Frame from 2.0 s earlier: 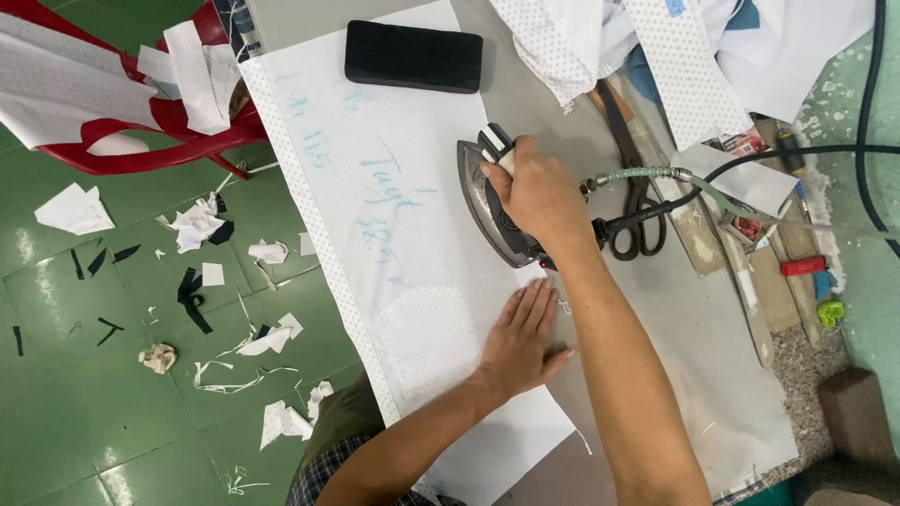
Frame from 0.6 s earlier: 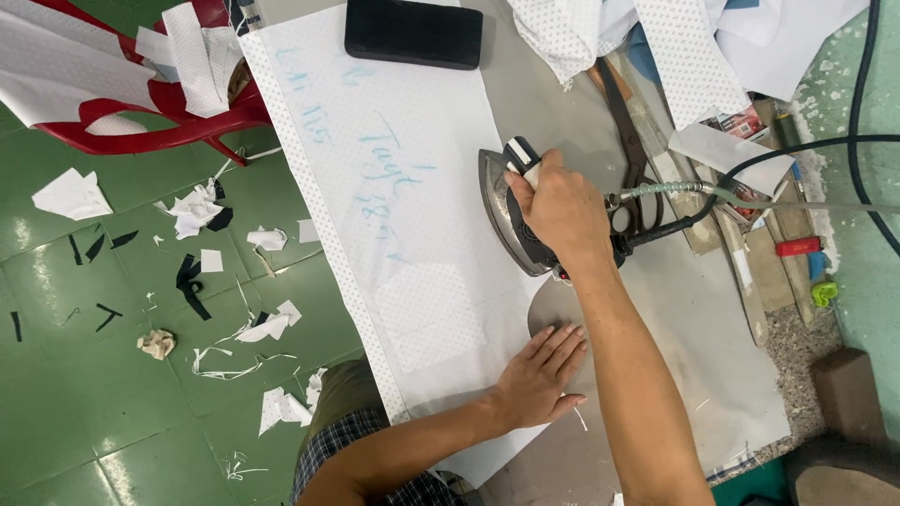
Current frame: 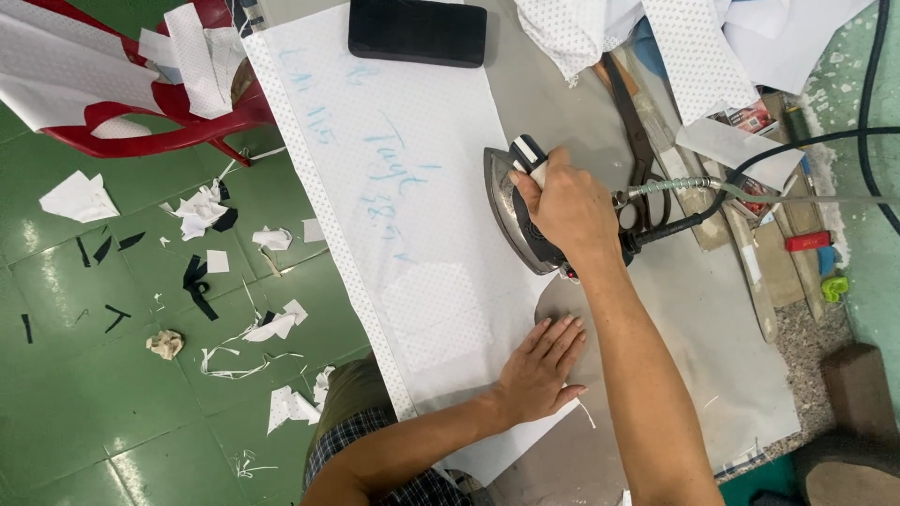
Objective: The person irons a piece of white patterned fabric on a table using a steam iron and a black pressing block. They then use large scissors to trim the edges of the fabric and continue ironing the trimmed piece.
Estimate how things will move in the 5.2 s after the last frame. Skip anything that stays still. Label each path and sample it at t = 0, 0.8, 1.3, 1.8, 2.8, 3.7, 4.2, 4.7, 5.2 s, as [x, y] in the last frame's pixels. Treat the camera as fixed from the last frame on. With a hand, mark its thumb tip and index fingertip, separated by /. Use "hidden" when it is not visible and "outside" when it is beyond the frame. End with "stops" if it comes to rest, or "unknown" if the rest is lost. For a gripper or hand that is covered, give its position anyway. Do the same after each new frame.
steam iron: [536, 211] [541, 223] [549, 245] [530, 193] [527, 174] [538, 230] [545, 240] [541, 240] [541, 298]
left hand: [587, 389]/[585, 334] [573, 428]/[572, 370] [572, 440]/[576, 380] [577, 371]/[571, 333] [569, 307]/[559, 265] [575, 389]/[574, 340] [562, 422]/[566, 369] [560, 426]/[564, 374] [556, 477]/[556, 431]
right hand: [515, 173]/[555, 184] [527, 177]/[557, 189] [530, 203]/[568, 217] [507, 153]/[547, 163] [507, 139]/[538, 148] [523, 185]/[555, 195] [531, 192]/[562, 208] [526, 192]/[558, 208] [532, 251]/[556, 269]

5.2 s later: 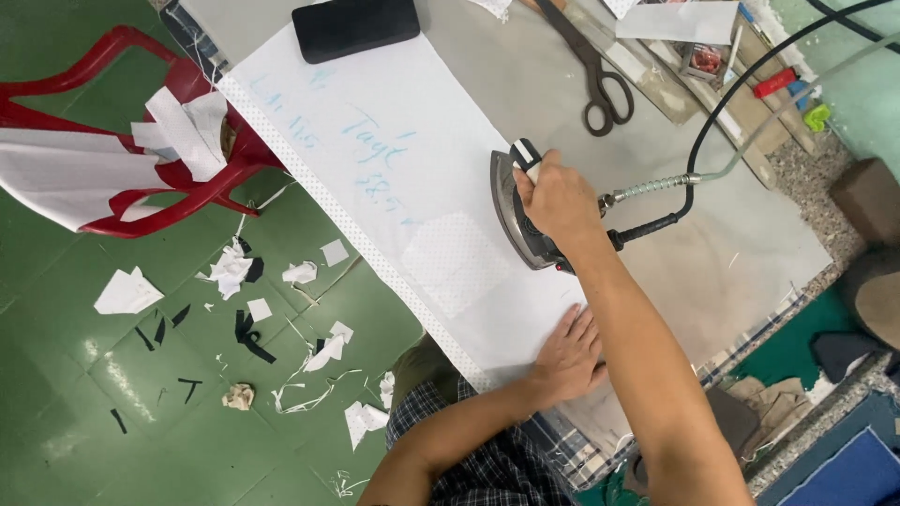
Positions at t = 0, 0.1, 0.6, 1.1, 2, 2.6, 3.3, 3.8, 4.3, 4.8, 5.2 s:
steam iron: [540, 209] [544, 213] [547, 210] [554, 207] [545, 204] [549, 206] [555, 207] [535, 176] [526, 136] [577, 191] [673, 241]
black pressing block: [356, 27] [356, 27] [356, 27] [373, 11] [375, 46] [375, 48] [392, 147] [368, 69] [366, 58] [445, 148] [519, 192]
left hand: [610, 370]/[599, 334] [613, 371]/[600, 335] [594, 366]/[591, 351] [386, 42]/outside [381, 72]/[367, 21] [384, 77]/[372, 23] [399, 174]/[391, 123] [378, 97]/[373, 52] [379, 86]/[366, 34] [433, 172]/[475, 135] [505, 219]/[550, 179]
right hand: [517, 171]/[545, 181] [521, 181]/[551, 189] [524, 175]/[551, 187] [526, 180]/[555, 189] [522, 189]/[558, 196] [516, 179]/[555, 191] [527, 181]/[555, 192] [509, 163]/[538, 158] [500, 112]/[530, 123] [552, 159]/[581, 173] [672, 220]/[709, 210]

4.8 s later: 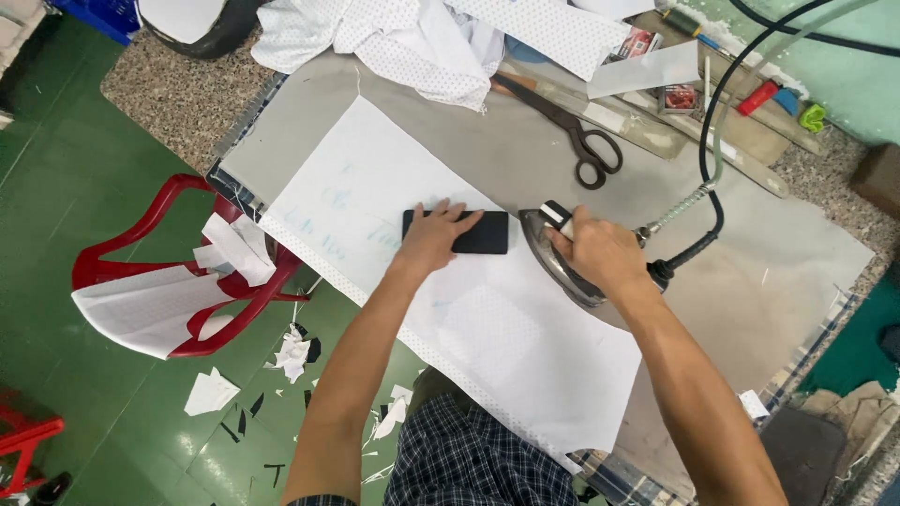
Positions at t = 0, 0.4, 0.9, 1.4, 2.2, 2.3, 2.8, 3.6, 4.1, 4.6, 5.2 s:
steam iron: [581, 256] [688, 280] [686, 280] [674, 300] [559, 331] [558, 331] [563, 335] [610, 344] [612, 345] [616, 341] [695, 349]
black pressing block: [456, 232] [532, 256] [535, 257] [444, 263] [459, 242] [458, 242] [460, 243] [460, 242] [461, 244] [434, 247] [512, 325]
left hand: [450, 256]/[479, 215] [524, 283]/[558, 238] [529, 283]/[559, 241] [453, 287]/[457, 248] [470, 266]/[458, 229] [473, 266]/[458, 229] [474, 265]/[461, 230] [472, 258]/[462, 231] [478, 264]/[464, 228] [447, 270]/[444, 233] [522, 347]/[538, 309]
right hand: [550, 233]/[581, 238] [681, 261]/[716, 244] [710, 331]/[731, 280] [653, 270]/[680, 251] [546, 312]/[579, 319] [547, 311]/[580, 319] [547, 318]/[574, 300] [585, 332]/[611, 327] [589, 335]/[613, 329] [590, 332]/[614, 327] [672, 328]/[695, 331]

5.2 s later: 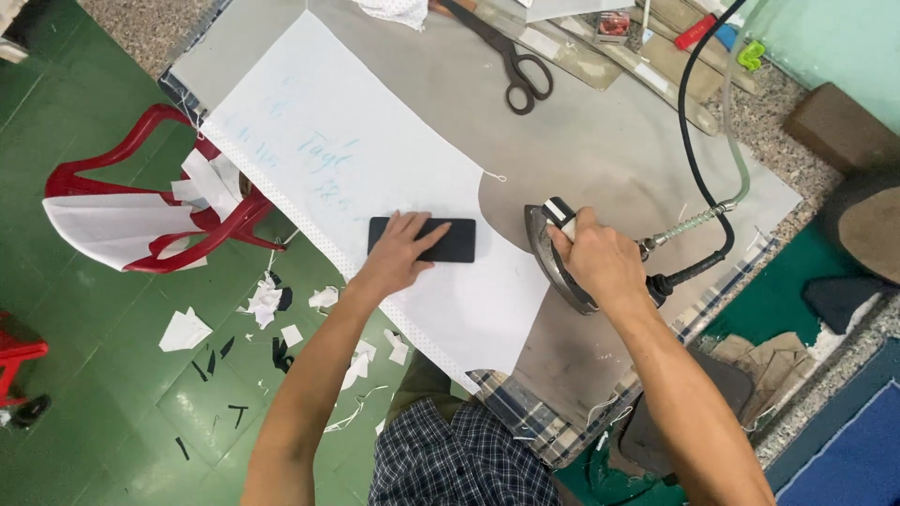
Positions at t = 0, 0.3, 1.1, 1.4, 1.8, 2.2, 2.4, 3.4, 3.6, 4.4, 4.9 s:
steam iron: [577, 256] [607, 246] [627, 213] [612, 209] [591, 215] [393, 224] [340, 218] [329, 220] [331, 217] [385, 293] [525, 297]
black pressing block: [422, 239] [485, 259] [534, 274] [533, 273] [432, 221] [319, 134] [312, 117] [306, 112] [307, 115] [320, 209] [406, 241]
left hand: [431, 263]/[448, 225] [487, 284]/[512, 253] [537, 301]/[560, 272] [537, 298]/[561, 271] [450, 243]/[461, 211] [341, 155]/[337, 123] [330, 141]/[329, 108] [322, 135]/[321, 102] [324, 137]/[323, 105] [308, 246]/[354, 203] [400, 266]/[439, 237]
right hand: [553, 230]/[582, 240] [583, 217]/[612, 226] [628, 264]/[655, 205] [620, 248]/[654, 196] [595, 186]/[615, 164] [380, 208]/[419, 193] [329, 200]/[365, 189] [323, 197]/[351, 216] [324, 192]/[353, 213] [354, 305]/[379, 287] [515, 264]/[551, 272]

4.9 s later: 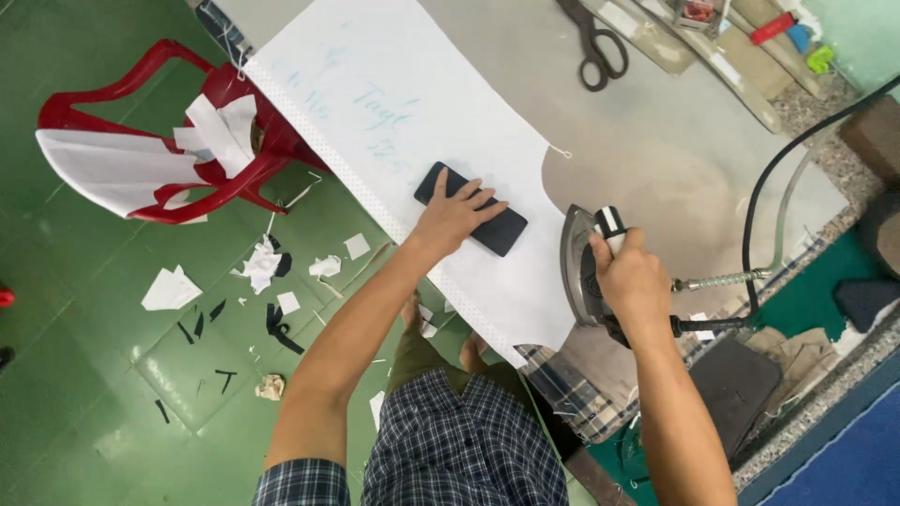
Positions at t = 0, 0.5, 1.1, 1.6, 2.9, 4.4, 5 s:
steam iron: [605, 273] [677, 284] [719, 240] [738, 218] [728, 229] stops
black pressing block: [471, 208] [584, 231] [634, 169] [648, 157] [638, 156] stops
large scissors: [588, 28] [588, 28] [588, 28] [588, 28] [539, 227] [586, 266] [517, 338]
white patterned fabric piece with blue writing: [419, 166] [419, 166] [419, 166] [419, 166] [419, 166] [388, 133] [400, 113]
left hand: [459, 234]/[503, 207] [574, 254]/[617, 228] [620, 192]/[667, 167] [626, 184]/[673, 160] [508, 161]/[514, 125] [373, 45]/[346, 3] [494, 279]/[502, 235]
right hand: [596, 239]/[626, 251] [692, 249]/[714, 268] [745, 191]/[761, 215] [757, 167]/[803, 150] [531, 251]/[523, 277] [565, 307]/[561, 301] [495, 371]/[497, 368]

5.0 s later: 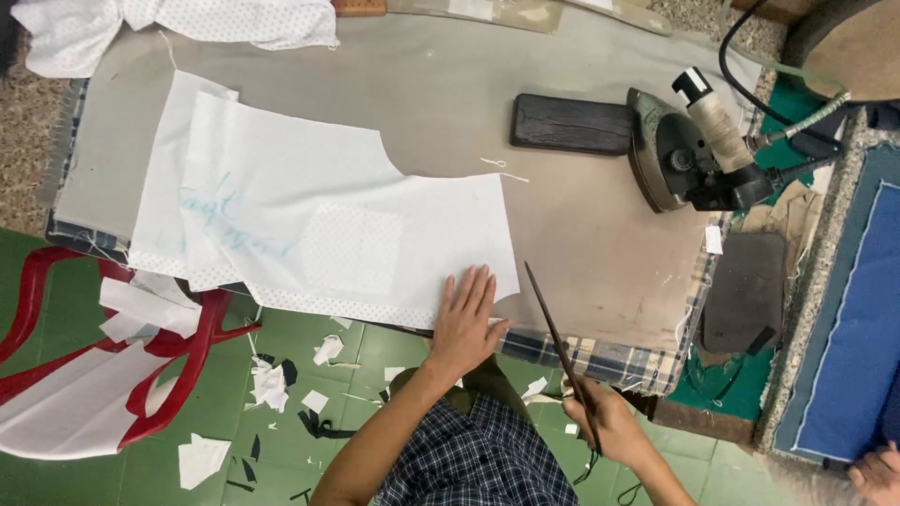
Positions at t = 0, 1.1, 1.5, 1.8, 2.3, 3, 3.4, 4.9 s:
large scissors: [565, 363] [537, 365] [536, 364] [531, 333] [527, 321] [523, 298] [523, 300] [534, 240]
left hand: [512, 322]/[495, 277] [507, 294]/[512, 290] [509, 294]/[512, 291] [508, 295]/[512, 291] [510, 296]/[511, 292] [508, 299]/[511, 290] stops
right hand: [565, 404]/[561, 393] [536, 401]/[528, 396] [531, 399]/[528, 399] [530, 373]/[521, 365] [522, 363]/[518, 360] [522, 333]/[514, 339] [527, 332]/[514, 341] [536, 276]/[527, 291]

